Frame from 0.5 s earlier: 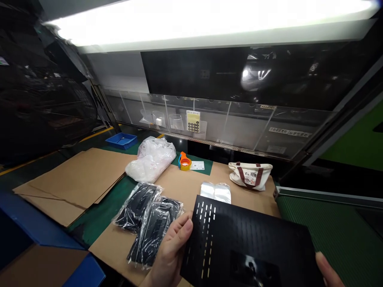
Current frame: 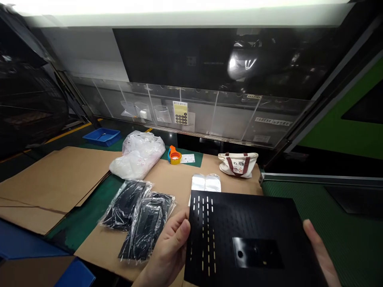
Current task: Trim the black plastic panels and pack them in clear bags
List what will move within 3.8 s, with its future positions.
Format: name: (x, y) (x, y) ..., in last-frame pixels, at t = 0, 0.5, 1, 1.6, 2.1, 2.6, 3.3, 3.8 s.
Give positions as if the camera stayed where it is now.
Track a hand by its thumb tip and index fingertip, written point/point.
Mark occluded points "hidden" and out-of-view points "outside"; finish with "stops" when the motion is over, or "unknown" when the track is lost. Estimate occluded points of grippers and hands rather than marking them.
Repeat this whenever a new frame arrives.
black plastic panel: (248, 239) (242, 236) (226, 229) (221, 224) (220, 222) (248, 220) (231, 226) (224, 227)
left hand: (192, 223)/(201, 215) (188, 211)/(197, 208) (186, 207)/(187, 195) (182, 202)/(182, 182) (182, 206)/(182, 182) (194, 209)/(200, 208) (203, 205)/(202, 207) (204, 209)/(199, 206)
right hand: (303, 222)/(278, 217) (305, 227)/(274, 218) (273, 247)/(262, 232) (274, 262)/(256, 243) (275, 263)/(257, 239) (258, 249)/(258, 250) (242, 252)/(240, 252) (233, 253)/(231, 252)

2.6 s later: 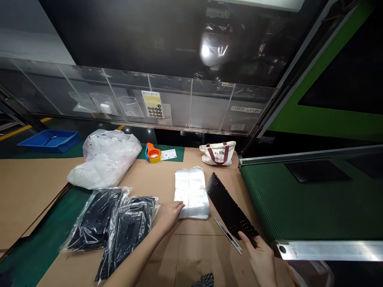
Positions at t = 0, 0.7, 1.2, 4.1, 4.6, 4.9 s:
black plastic panel: (230, 207) (216, 217) (209, 219) hidden (208, 221) (211, 225)
left hand: (179, 208)/(185, 205) (188, 202)/(187, 204) (189, 205)/(184, 203) (191, 216)/(194, 213) (187, 213)/(192, 208) (184, 207)/(182, 211)
right hand: (241, 233)/(241, 232) (227, 239)/(226, 239) (219, 243)/(218, 241) unknown

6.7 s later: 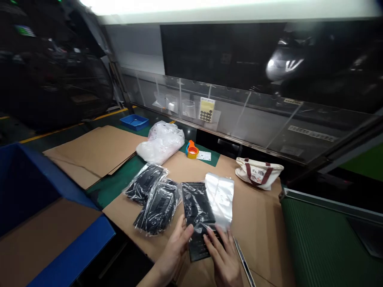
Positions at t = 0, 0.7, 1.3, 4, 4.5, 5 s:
black plastic panel: (199, 218) (149, 198) (132, 178) hidden hidden hidden
clear plastic bag: (197, 206) (146, 191) (131, 178) hidden hidden hidden
stack of bagged black panels: (159, 207) (159, 207) (159, 207) (163, 191) (157, 196) (159, 193)
left hand: (188, 223)/(191, 212) (146, 198)/(147, 202) (129, 182)/(127, 185) (155, 201)/(160, 192) (154, 209)/(162, 187) (157, 204)/(165, 188)
right hand: (218, 252)/(206, 237) (145, 211)/(144, 211) (133, 196)/(129, 191) (158, 207)/(165, 200) (168, 207)/(175, 198) (165, 206)/(174, 197)

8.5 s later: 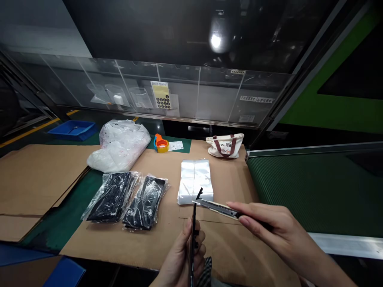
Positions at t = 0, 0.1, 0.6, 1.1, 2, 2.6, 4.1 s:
black plastic panel: (193, 235) (192, 235) (193, 238) (193, 236) (182, 212) (216, 213) (212, 218)
silver utility knife: (220, 209) (221, 208) (223, 221) (219, 225) (230, 221) hidden hidden
left hand: (192, 220)/(196, 229) (191, 219)/(195, 229) (190, 224)/(193, 238) (188, 224)/(193, 240) (172, 220)/(168, 211) (170, 223)/(181, 214) (171, 212)/(168, 191)
right hand: (244, 222)/(228, 203) (244, 221)/(228, 201) (253, 236)/(231, 213) (252, 236)/(232, 210) (230, 231)/(232, 223) (253, 215)/(240, 209) (256, 235)/(238, 219)

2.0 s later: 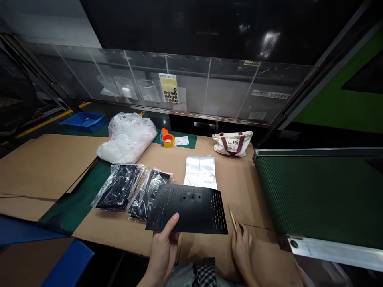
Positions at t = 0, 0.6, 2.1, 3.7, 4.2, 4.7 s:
black plastic panel: (188, 209) (223, 216) (216, 222) (210, 206) (210, 207) (223, 208)
left hand: (176, 215)/(172, 205) (175, 218)/(186, 210) (176, 208)/(173, 186) (194, 185)/(191, 186) (192, 177)/(192, 180) (191, 184)/(189, 191)
right hand: (234, 230)/(236, 221) (260, 217)/(246, 210) (265, 239)/(246, 220) (219, 226)/(216, 225) (218, 226)/(216, 223) (231, 234)/(230, 236)

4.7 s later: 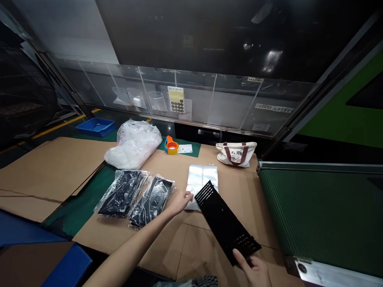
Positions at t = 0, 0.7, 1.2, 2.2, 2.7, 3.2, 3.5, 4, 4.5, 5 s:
black plastic panel: (225, 222) (212, 238) (213, 233) (218, 219) (222, 210) (238, 203) (229, 195) (180, 201) (134, 191) (102, 194)
clear plastic bag: (201, 183) (202, 189) (201, 186) (205, 192) (217, 194) (237, 201) (231, 195) (180, 199) (134, 191) (102, 194)
left hand: (193, 193)/(191, 201) (196, 204)/(194, 209) (193, 205)/(195, 202) (214, 218)/(222, 209) (229, 225)/(237, 215) (232, 239)/(240, 226) (218, 232)/(221, 231) (167, 218)/(176, 217) (125, 219)/(124, 200) (95, 192)/(95, 185)
right hand: (234, 250)/(232, 253) (236, 254)/(231, 251) (222, 251)/(220, 251) (220, 246)/(218, 247) (223, 238)/(221, 236) (228, 233)/(228, 230) (232, 229)/(228, 215) (199, 228)/(184, 217) (129, 222)/(137, 206) (106, 190)/(113, 194)

